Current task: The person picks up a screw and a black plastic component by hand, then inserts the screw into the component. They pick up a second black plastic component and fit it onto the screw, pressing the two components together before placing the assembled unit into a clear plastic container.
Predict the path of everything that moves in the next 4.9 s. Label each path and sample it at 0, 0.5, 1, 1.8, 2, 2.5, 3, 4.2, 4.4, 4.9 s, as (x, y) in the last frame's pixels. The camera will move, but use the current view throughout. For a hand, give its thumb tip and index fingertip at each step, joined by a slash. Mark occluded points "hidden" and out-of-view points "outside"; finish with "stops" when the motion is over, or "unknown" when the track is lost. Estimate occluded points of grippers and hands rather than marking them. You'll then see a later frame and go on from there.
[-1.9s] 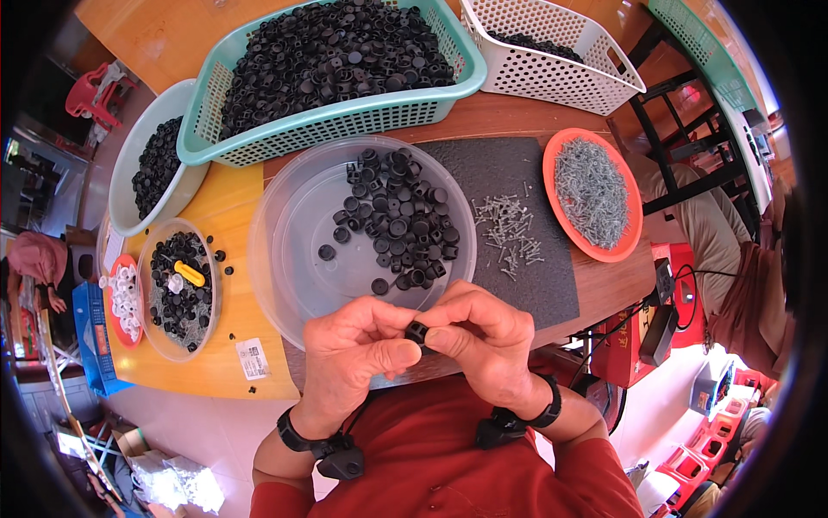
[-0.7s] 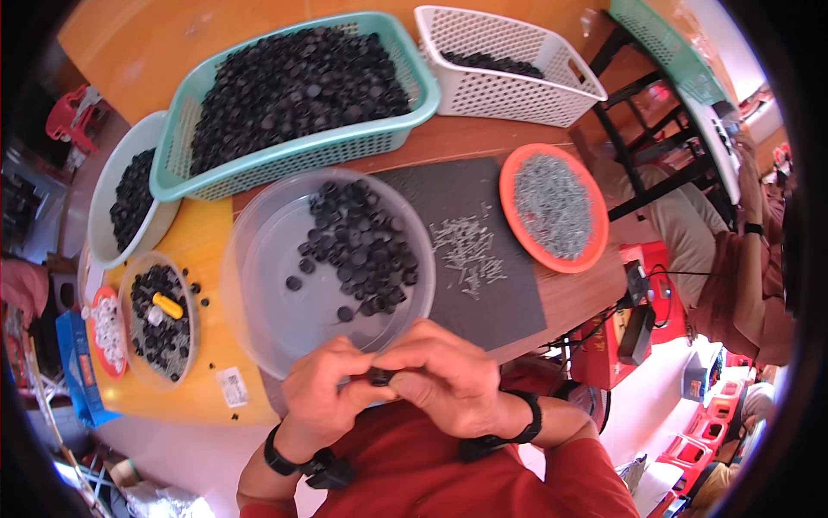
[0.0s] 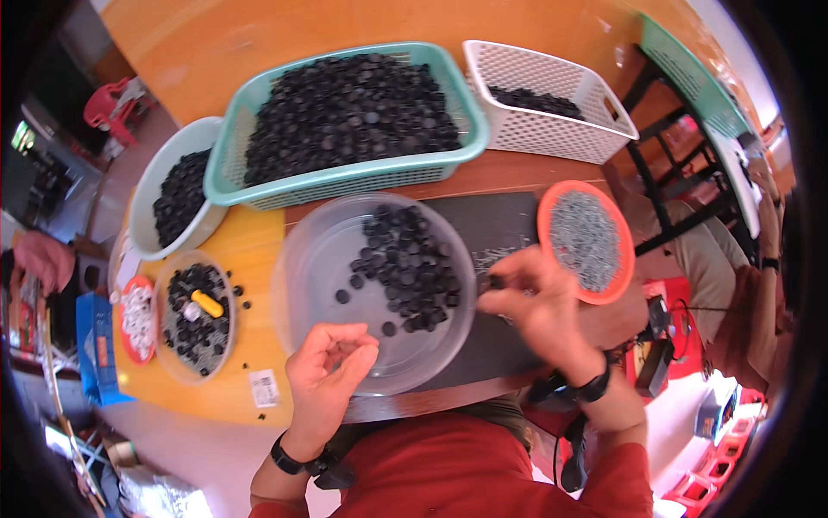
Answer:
assembled black plastic unit: (495, 281) (555, 90) hidden hidden hidden hidden hidden hidden hidden hidden
small black plastic insert: hidden hidden hidden hidden hidden hidden hidden hidden (397, 342) (412, 368)
thin metal screw: hidden hidden hidden (490, 323) (483, 337) (474, 358) hidden (460, 355) (438, 350) (422, 361)
left hand: (372, 353)/(362, 332) (374, 327)/(371, 309) (386, 320)/(388, 306) (376, 326)/(376, 314) (411, 343)/(417, 321) (462, 365)/(470, 356) (448, 352)/(441, 347) (383, 330)/(387, 312) (396, 354)/(400, 337) (409, 381)/(411, 360)
right hand: (485, 300)/(499, 275) (544, 100)/(551, 84) (531, 206)/(530, 196) (503, 327)/(511, 325) (498, 343)/(507, 341) (487, 359)/(489, 355) (491, 338)/(492, 325) (468, 368)/(468, 355) (451, 357)/(448, 344) (433, 368)/(434, 354)

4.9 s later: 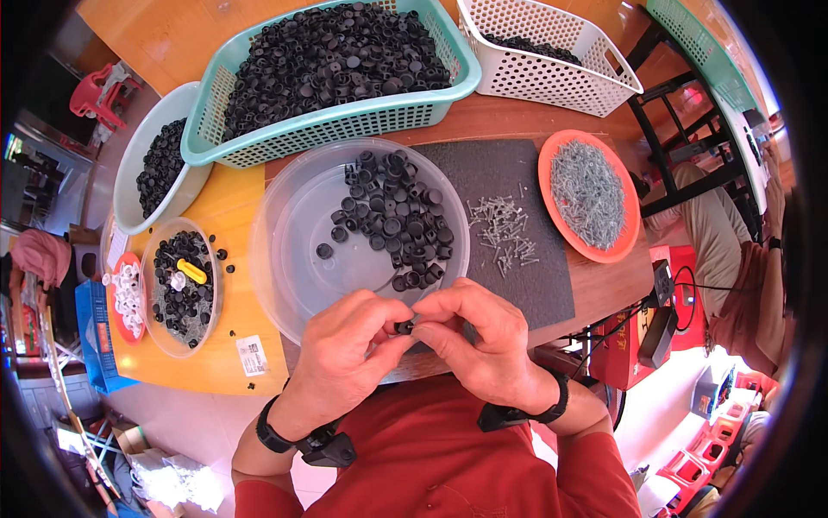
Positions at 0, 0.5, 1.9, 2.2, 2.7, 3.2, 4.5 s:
small black plastic insert: (404, 328) (406, 335) (351, 327) (323, 318) (341, 319) (352, 325) (382, 329)
round black plastic cap: (358, 294) (358, 294) (358, 294) (360, 298) (363, 302) (377, 325) (406, 314)
thin metal screw: (414, 320) hidden (364, 328) (336, 315) (353, 315) (363, 322) (395, 327)
left hand: (401, 342)/(402, 319) (403, 343)/(405, 321) (363, 343)/(342, 317) (330, 330)/(310, 308) (343, 330)/(329, 307) (351, 333)/(335, 314) (392, 346)/(367, 316)
right hand: (426, 328)/(426, 312) (423, 336)/(420, 316) (424, 313)/(425, 297) (386, 309)/(374, 294) (377, 307)/(375, 296) (383, 339)/(383, 318) (419, 327)/(412, 293)

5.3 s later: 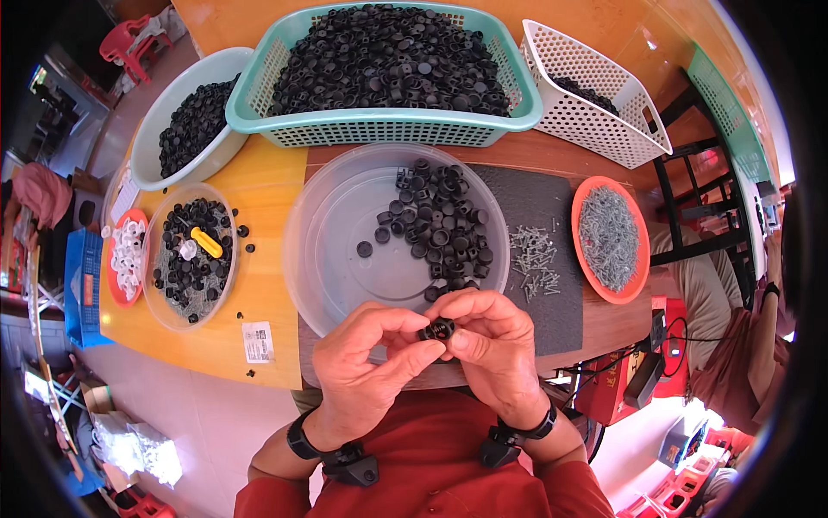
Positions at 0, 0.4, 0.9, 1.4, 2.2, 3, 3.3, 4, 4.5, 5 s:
small black plastic insert: (427, 333) (427, 335) (427, 337) (428, 336) (423, 339) (432, 345) (431, 347) (433, 347) (438, 350) (438, 358)
round black plastic cap: (441, 329) (440, 329) (438, 330) (436, 331) (433, 335) (445, 339) (441, 339) (442, 343) (447, 347) (449, 356)
left hand: (434, 348)/(418, 322) (434, 351)/(418, 326) (438, 347)/(422, 327) (441, 346)/(425, 326) (434, 352)/(420, 325) (444, 365)/(430, 323) (440, 363)/(425, 324) (443, 363)/(432, 333) (450, 368)/(431, 336) (456, 381)/(425, 343)
right hand: (452, 339)/(451, 308) (448, 342)/(449, 312) (450, 340)/(450, 311) (457, 335)/(452, 308) (444, 344)/(445, 318) (452, 343)/(454, 328) (451, 346)/(452, 329) (446, 348)/(448, 333) (448, 350)/(452, 338) (450, 358)/(453, 349)

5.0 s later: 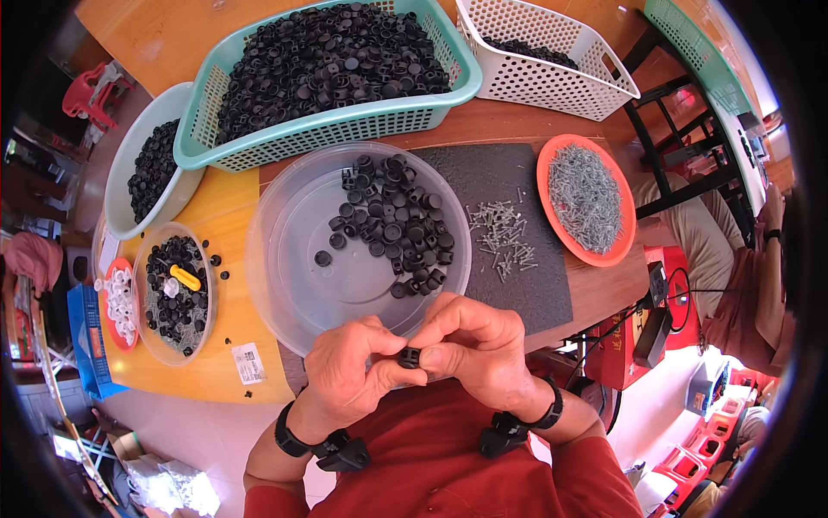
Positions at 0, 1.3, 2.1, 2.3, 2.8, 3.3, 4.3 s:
left hand: (430, 379)/(391, 345) (326, 276)/(316, 251) (345, 294)/(355, 255) (356, 271)/(367, 231) (358, 279)/(369, 253) (372, 287)/(377, 267) (400, 321)/(401, 305)
right hand: (420, 356)/(419, 348) (566, 47)/(575, 38) (568, 197)/(567, 183) (558, 223)/(557, 209) (551, 247)/(550, 235) (535, 268)/(534, 253) (423, 318)/(424, 307)

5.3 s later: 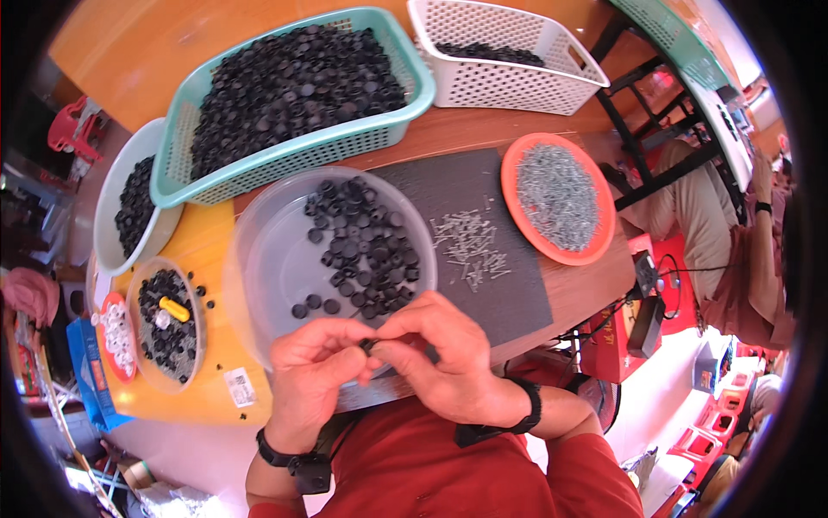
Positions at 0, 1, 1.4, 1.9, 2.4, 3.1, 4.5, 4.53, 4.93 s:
small black plastic insert: (367, 346) (353, 347) (351, 347) (351, 351) (354, 350) (365, 351) (330, 347) (329, 348) (319, 331)
thin metal screw: hidden hidden hidden hidden (449, 309) (375, 351) (344, 346) (343, 346) (332, 326)
left hand: (358, 350)/(363, 331) (347, 351)/(347, 343) (346, 349)/(346, 342) (344, 356)/(350, 343) (349, 356)/(348, 339) (364, 366)/(361, 338) (328, 357)/(322, 335) (327, 356)/(322, 335) (319, 339)/(316, 322)
right hand: (383, 349)/(389, 337) (470, 307)/(475, 298) (459, 309)/(461, 298) (473, 303)/(464, 291) (457, 315)/(459, 303) (398, 354)/(391, 345) (409, 287)/(394, 276) (409, 286)/(394, 277) (386, 324)/(382, 318)

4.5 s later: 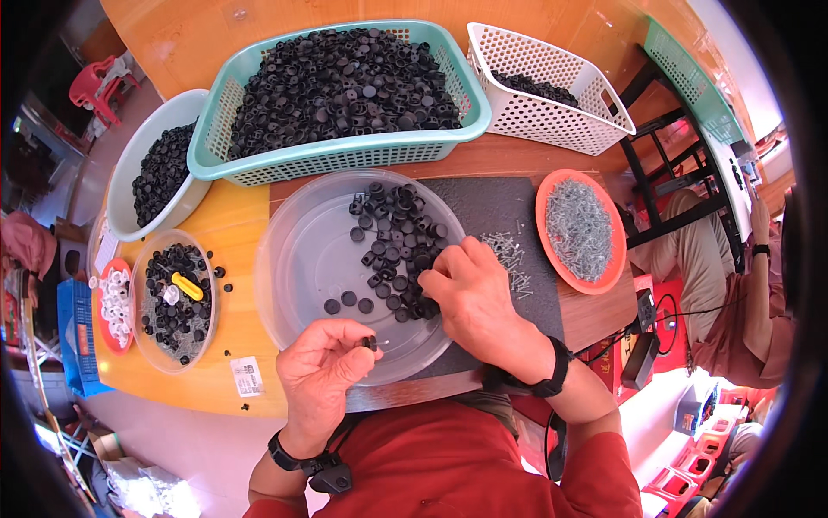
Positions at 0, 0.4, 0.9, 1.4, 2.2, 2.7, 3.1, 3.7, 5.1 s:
small black plastic insert: (369, 343) (362, 326) (367, 326) (367, 331) (389, 340) (401, 347) (401, 346) (405, 349) (414, 361)
thin metal screw: (383, 343) (376, 322) (377, 323) (380, 328) (403, 339) hidden hidden hidden hidden
round black plastic cap: hidden (405, 327) (385, 340) (391, 337) (419, 338) (416, 339) (415, 341) (412, 344) (417, 359)
left hand: (369, 351)/(360, 331) (363, 334)/(356, 317) (373, 339)/(361, 318) (366, 342)/(357, 322) (389, 351)/(375, 330) (404, 361)/(390, 339) (405, 359)/(393, 338) (410, 365)/(392, 332) (419, 374)/(411, 343)
right hand: (444, 295)/(432, 284) (424, 327)/(423, 321) (397, 347)/(397, 335) (399, 350)/(406, 328) (428, 352)/(417, 324) (426, 355)/(416, 323) (423, 355)/(413, 323) (421, 356)/(411, 329) (423, 360)/(426, 351)

